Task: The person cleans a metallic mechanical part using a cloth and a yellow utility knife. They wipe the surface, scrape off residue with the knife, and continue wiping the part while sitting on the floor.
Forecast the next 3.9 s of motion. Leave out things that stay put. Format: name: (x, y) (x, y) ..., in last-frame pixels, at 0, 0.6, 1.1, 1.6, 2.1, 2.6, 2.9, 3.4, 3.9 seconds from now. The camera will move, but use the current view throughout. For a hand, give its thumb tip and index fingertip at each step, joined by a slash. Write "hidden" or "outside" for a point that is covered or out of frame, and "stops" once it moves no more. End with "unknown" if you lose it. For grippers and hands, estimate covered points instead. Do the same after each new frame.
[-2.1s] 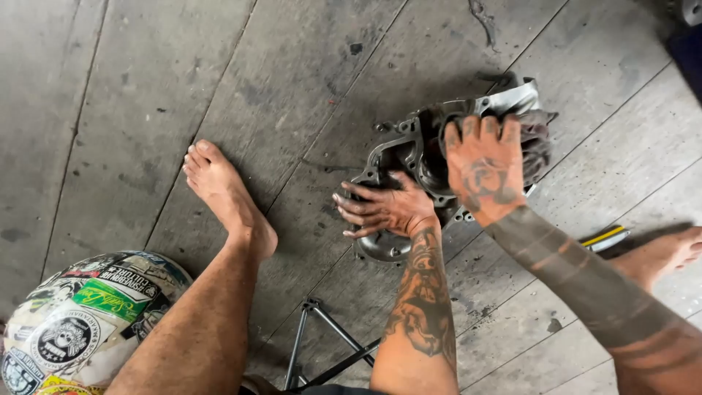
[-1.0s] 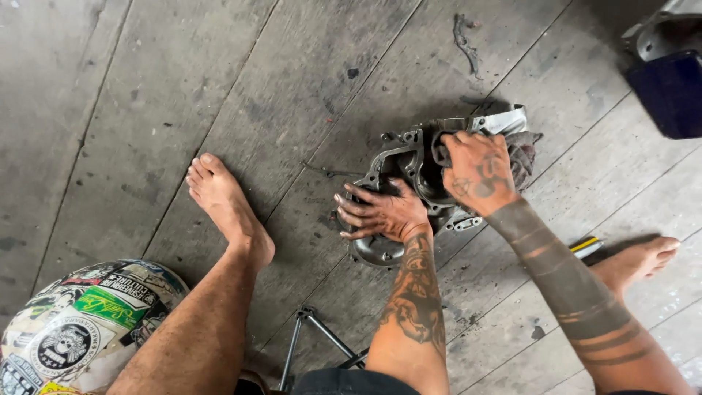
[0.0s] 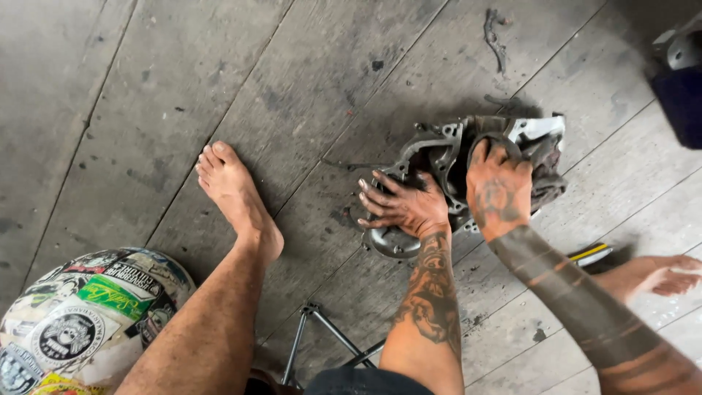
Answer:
metal engine crankcase half: (455, 181) (450, 183) (447, 189) (440, 183) (446, 184) (453, 185) (457, 187) (450, 186) (452, 183)
dark gray-brown cloth: (529, 173) (485, 182) (521, 181) (508, 173) (488, 176) (504, 161) (519, 184) (509, 184) (515, 192)
left hand: (229, 158)/(223, 150) (213, 152)/(214, 142) (210, 153)/(197, 148) (207, 149)/(194, 145) (209, 149)/(202, 142) (219, 148)/(232, 155) (230, 153)/(218, 147) (231, 148)/(207, 145) (233, 148)/(212, 146)
right hand: (481, 170)/(487, 148) (474, 173)/(473, 146) (481, 177)/(492, 157) (473, 184)/(482, 148) (469, 170)/(489, 126) (472, 177)/(484, 160) (469, 204)/(483, 173) (468, 183)/(479, 158) (459, 190)/(479, 151)

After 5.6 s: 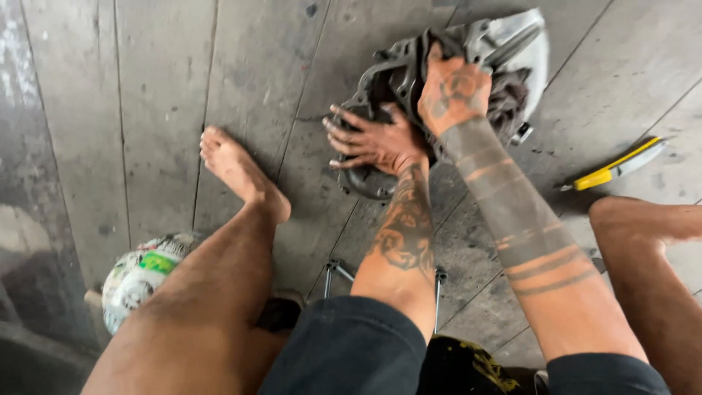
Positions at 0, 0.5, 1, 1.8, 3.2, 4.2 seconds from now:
metal engine crankcase half: (430, 99) (425, 96) (424, 91) (430, 96) (424, 85) (440, 97)
dark gray-brown cloth: (496, 93) (494, 83) (491, 76) (457, 118) (439, 82) (448, 113)
left hand: (379, 99)/(329, 110) (374, 98)/(326, 110) (379, 98)/(329, 110) (375, 103)/(329, 107) (198, 114)/(220, 121) (204, 126)/(220, 134)
right hand: (439, 79)/(439, 42) (438, 94)/(431, 44) (439, 85)/(432, 35) (454, 133)/(457, 113) (428, 91)/(459, 52) (431, 102)/(449, 56)

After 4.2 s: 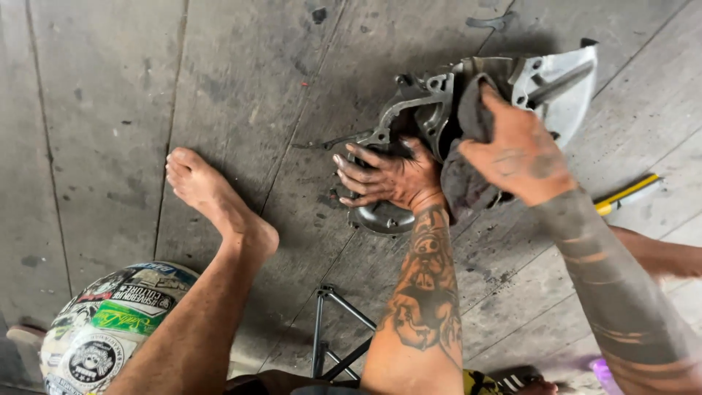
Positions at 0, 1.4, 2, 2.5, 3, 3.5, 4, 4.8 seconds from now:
metal engine crankcase half: (458, 132) (447, 138) (462, 140) (453, 132) (455, 155) (442, 141) (435, 136) (490, 248)
dark gray-brown cloth: (469, 154) (524, 137) (500, 153) (455, 85) (475, 126) (567, 147) (588, 252) (618, 329)
left hand: (175, 160)/(194, 166) (182, 154)/(175, 155) (180, 196)/(168, 176) (205, 208)/(188, 197) (220, 180)/(209, 166) (239, 170)/(234, 156) (366, 156)/(320, 140) (404, 262)/(393, 228)
right hand: (453, 142)/(472, 89) (448, 107)/(463, 76) (445, 195)/(451, 167) (391, 125)/(332, 142) (398, 142)/(340, 150) (529, 179)/(510, 163) (624, 269)/(644, 237) (674, 363)/(685, 327)

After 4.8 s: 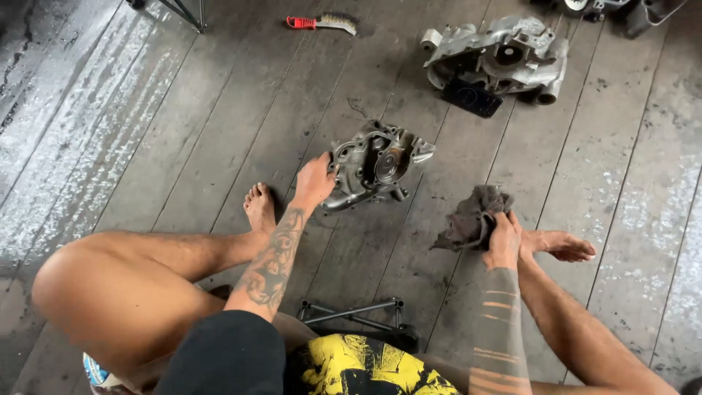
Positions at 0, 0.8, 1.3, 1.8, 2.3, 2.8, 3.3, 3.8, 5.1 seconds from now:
metal engine crankcase half: (375, 167) (362, 218) (349, 225) (360, 231) (356, 230) (335, 211) (337, 210) (341, 219) (336, 224)
dark gray-brown cloth: (474, 219) (387, 235) (376, 243) (390, 260) (393, 259) (413, 214) (392, 226) (405, 225) (404, 231)
left hand: (335, 171)/(330, 161) (320, 232)/(329, 217) (307, 235)/(317, 224) (322, 231)/(331, 225) (318, 230)/(331, 221) (297, 215)/(306, 201) (291, 220)/(299, 205) (298, 229)/(306, 217) (291, 236)/(296, 223)
right hand: (496, 214)/(512, 213) (398, 242)/(399, 211) (387, 243)/(382, 209) (397, 240)/(399, 224) (402, 249)/(409, 244) (415, 229)/(416, 225) (394, 234)/(399, 207) (380, 236)/(376, 207) (411, 242)/(410, 232)

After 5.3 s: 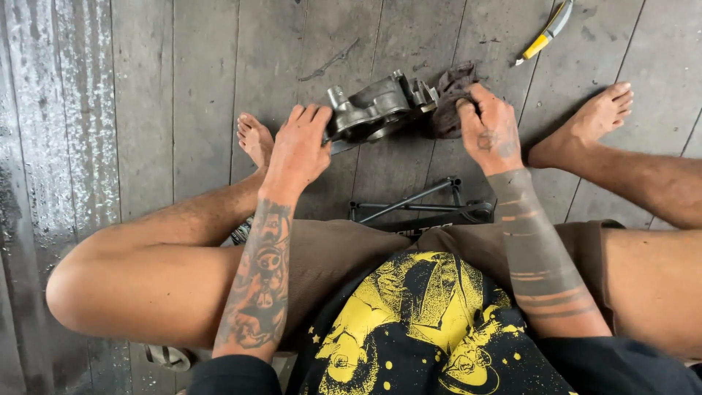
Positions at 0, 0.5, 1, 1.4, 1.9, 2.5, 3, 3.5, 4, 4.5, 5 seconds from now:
metal engine crankcase half: (375, 110) (377, 99) (375, 96) (378, 91) (369, 91) (378, 102) (374, 111) (373, 90) (383, 87) (387, 89) (391, 91)
yellow utility knife: (545, 33) (545, 33) (545, 33) (550, 33) (517, 16) (497, 101) (473, 87) (437, 91) (437, 92) (437, 85) (456, 71)
left hand: (327, 144)/(327, 125) (340, 137)/(332, 116) (340, 130)/(328, 121) (340, 132)/(329, 124) (332, 140)/(325, 122) (330, 144)/(335, 122) (325, 156)/(324, 130) (325, 121)/(328, 101) (330, 124)/(339, 103) (336, 124)/(346, 103) (336, 127)/(344, 107)
right hand: (470, 103)/(463, 100) (482, 85)/(480, 78) (496, 89)/(507, 83) (529, 59)/(551, 63) (513, 32)/(521, 29) (528, 106)/(495, 93) (571, 94)/(474, 68) (448, 127)/(454, 88) (445, 121)/(450, 92) (451, 120)/(449, 89) (466, 106)/(471, 77)

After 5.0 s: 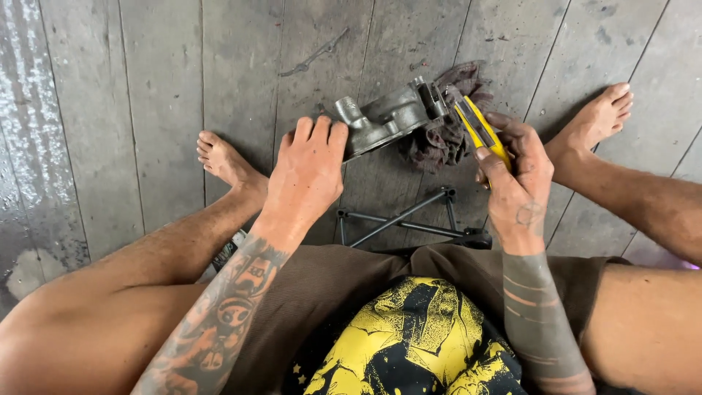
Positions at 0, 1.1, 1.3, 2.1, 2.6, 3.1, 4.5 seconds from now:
metal engine crankcase half: (392, 118) (375, 119) (376, 120) (384, 122) stops
yellow utility knife: (480, 133) (454, 152) (470, 150) (466, 151) (460, 141) (468, 130) (451, 141)
left hand: (328, 157)/(337, 136) (314, 154)/(321, 128) (315, 158)/(324, 133) (324, 166)/(337, 141) (337, 172)/(341, 151) (323, 164)/(327, 139) (324, 168)/(330, 142)
right hand: (480, 150)/(489, 116) (463, 162)/(464, 152) (479, 163)/(470, 143) (472, 164)/(471, 138) (464, 153)/(465, 128) (473, 143)/(478, 115) (453, 153)/(451, 124)

